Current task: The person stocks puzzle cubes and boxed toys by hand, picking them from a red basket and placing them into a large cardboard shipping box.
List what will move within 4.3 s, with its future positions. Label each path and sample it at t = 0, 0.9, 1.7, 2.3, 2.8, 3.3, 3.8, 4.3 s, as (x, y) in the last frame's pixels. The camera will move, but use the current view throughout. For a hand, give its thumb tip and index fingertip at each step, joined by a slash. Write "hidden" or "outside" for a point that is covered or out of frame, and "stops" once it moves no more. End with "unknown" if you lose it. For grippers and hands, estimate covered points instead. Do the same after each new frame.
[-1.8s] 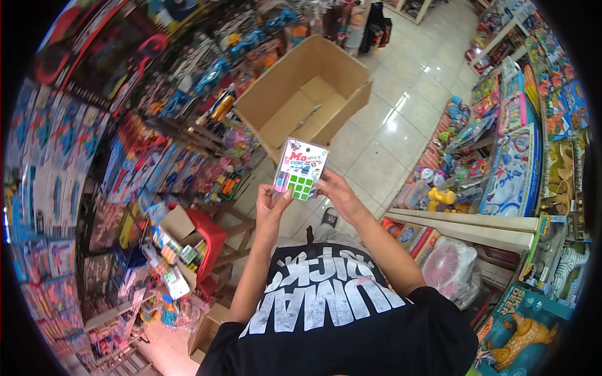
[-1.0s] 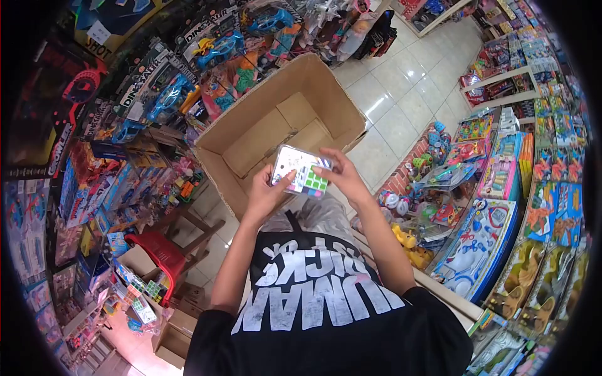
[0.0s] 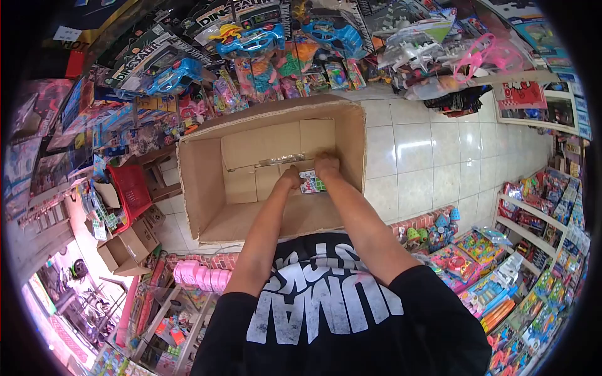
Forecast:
white Magic Cube pack, green face: (312, 181) (323, 176) stops
blue Magic cube pack, white face: hidden hidden hidden hidden (90, 233) (90, 233) (85, 235) (80, 246)
left hand: (309, 183)/(294, 175) (186, 256)/(188, 254) (254, 272)/(257, 270) (254, 288)/(258, 286) (214, 291)/(217, 289) (116, 268)/(117, 263) (90, 244)/(88, 235) (79, 262)/(80, 248)
right hand: (320, 164)/(319, 160) (374, 130)/(372, 132) (300, 210)/(303, 209) (286, 231)/(293, 229) (180, 227)/(185, 225) (98, 254)/(100, 252) (85, 235)/(86, 233) (92, 259)/(92, 256)

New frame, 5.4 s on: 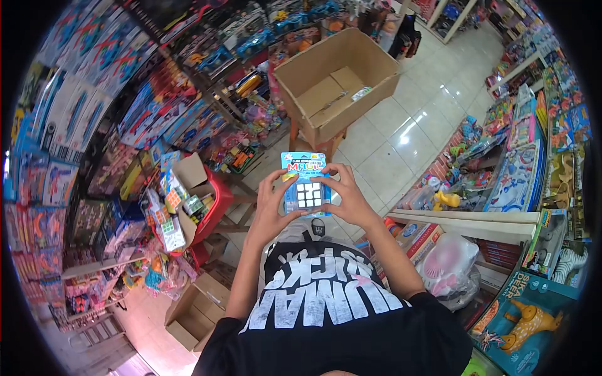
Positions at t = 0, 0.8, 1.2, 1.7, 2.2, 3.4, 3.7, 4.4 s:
blue Magic cube pack, white face: (304, 182) (353, 84) (351, 71) (340, 101) (349, 105) (347, 97) stops
left hand: (304, 213)/(298, 179) (341, 100)/(347, 78) (342, 71)/(338, 69) (336, 97)/(334, 101) (346, 106)/(342, 111) (361, 197)/(362, 197) (374, 225)/(376, 226) (381, 232)/(383, 230)
right hand: (321, 208)/(317, 180) (367, 86)/(367, 82) (363, 66)/(359, 69) (345, 97)/(349, 97) (356, 90)/(354, 92) (397, 77)/(391, 80) (401, 84)/(394, 88) (355, 166)/(356, 164)

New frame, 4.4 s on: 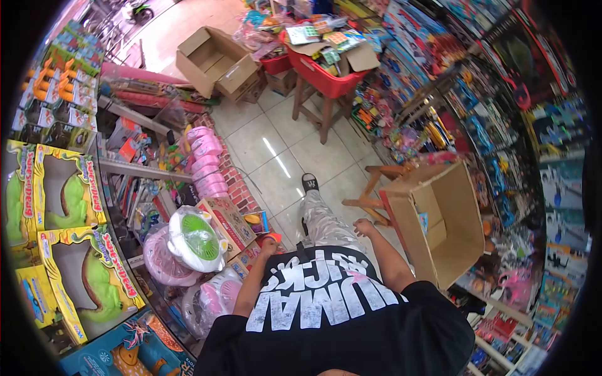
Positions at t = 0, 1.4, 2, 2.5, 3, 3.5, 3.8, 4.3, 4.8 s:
white Magic Cube pack, blue and green faces: (303, 35) (305, 37) (297, 44) (291, 56) (316, 65) (364, 125) (393, 171) (405, 190) (413, 202)
blue-yellow-white cube pack, orange face: (344, 39) (344, 39) (344, 39) (349, 39) (324, 64) (362, 118) (384, 152) (442, 203) (432, 216)
left hand: (280, 243)/(281, 246) (282, 39)/(287, 37) (288, 32)/(290, 18) (284, 41)/(287, 44) (307, 50)/(314, 57) (355, 114)/(361, 119) (383, 150)/(388, 151) (456, 200)/(456, 193) (431, 198)/(427, 208)
right hand: (352, 224)/(353, 226) (292, 38)/(297, 30) (301, 24)/(305, 25) (333, 40)/(346, 30) (308, 49)/(327, 38) (350, 118)/(374, 104) (386, 160)/(418, 182) (455, 207)/(453, 214) (450, 216)/(436, 219)

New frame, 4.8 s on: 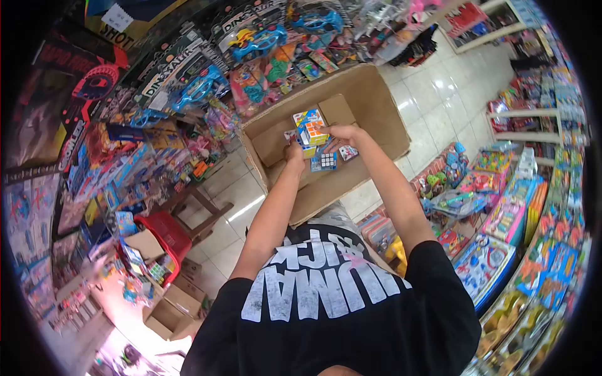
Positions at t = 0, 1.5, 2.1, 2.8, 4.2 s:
white Magic Cube pack, blue and green faces: (293, 140) (274, 196) (272, 195) (268, 192) hidden
blue-yellow-white cube pack, orange face: (311, 128) (284, 181) (290, 180) (287, 178) hidden
left hand: (290, 133)/(301, 136) (267, 188)/(260, 174) (272, 188)/(261, 174) (290, 248)/(288, 247) (312, 291)/(314, 289)
right hand: (315, 128)/(317, 137) (287, 192)/(295, 173) (292, 176)/(294, 168) (369, 137)/(366, 140) (306, 232)/(308, 226)

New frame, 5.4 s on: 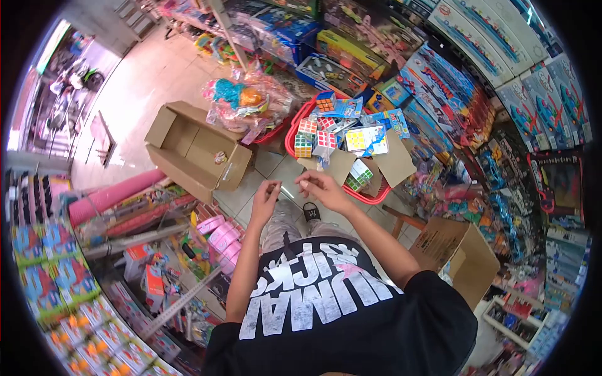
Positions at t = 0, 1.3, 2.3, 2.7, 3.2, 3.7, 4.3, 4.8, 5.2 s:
blue-yellow-white cube pack, green face: (325, 144) (287, 116) (307, 113) (358, 181) (395, 281) (423, 308) (460, 299) (475, 268) (447, 253)
small wrapped puzzle cube: (304, 145) hidden (319, 152) (357, 209) (387, 296) (411, 308) (463, 296) (478, 266) (441, 241)
left hand: (278, 187)/(279, 184) (279, 90)/(297, 111) (291, 114)/(298, 110) (340, 190)/(343, 169) (390, 278)/(393, 274) (408, 315)/(419, 299) (466, 303)/(467, 295) (483, 271)/(473, 266) (447, 245)/(439, 234)
right hand: (304, 183)/(299, 184) (275, 134)/(275, 127) (319, 153)/(329, 148) (348, 219)/(370, 209) (375, 304)/(399, 300) (401, 317)/(424, 314) (456, 309)/(457, 306) (477, 275)/(474, 273) (452, 255)/(451, 256)

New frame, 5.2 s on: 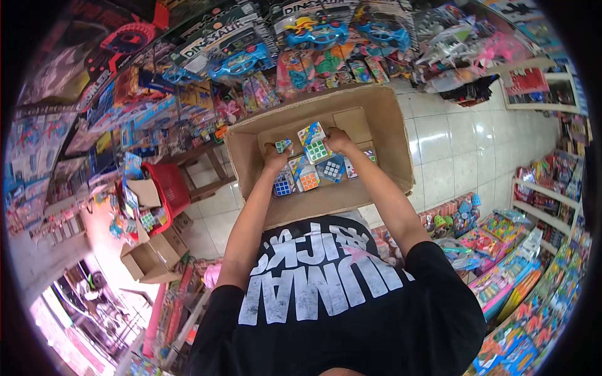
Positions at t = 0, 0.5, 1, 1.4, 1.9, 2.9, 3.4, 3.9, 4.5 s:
blue-yellow-white cube pack, green face: (315, 143) (296, 155) (293, 155) (291, 147) (291, 147) (291, 147) (291, 147) hidden hidden
small wrapped puzzle cube: (283, 148) (273, 162) (270, 162) (267, 162) (267, 162) hidden hidden hidden hidden
left hand: (291, 144)/(276, 144) (277, 156)/(263, 159) (280, 162)/(274, 154) (249, 147)/(248, 140) (261, 219)/(265, 217) (275, 264)/(279, 266) (275, 282)/(280, 281) (236, 285)/(241, 285) (135, 251)/(129, 245)
right hand: (322, 139)/(327, 138) (304, 156)/(306, 152) (308, 166)/(303, 157) (344, 124)/(336, 115) (399, 159)/(399, 158) (322, 206)/(325, 206) (280, 220)/(284, 215) (232, 218)/(235, 212) (142, 250)/(132, 242)

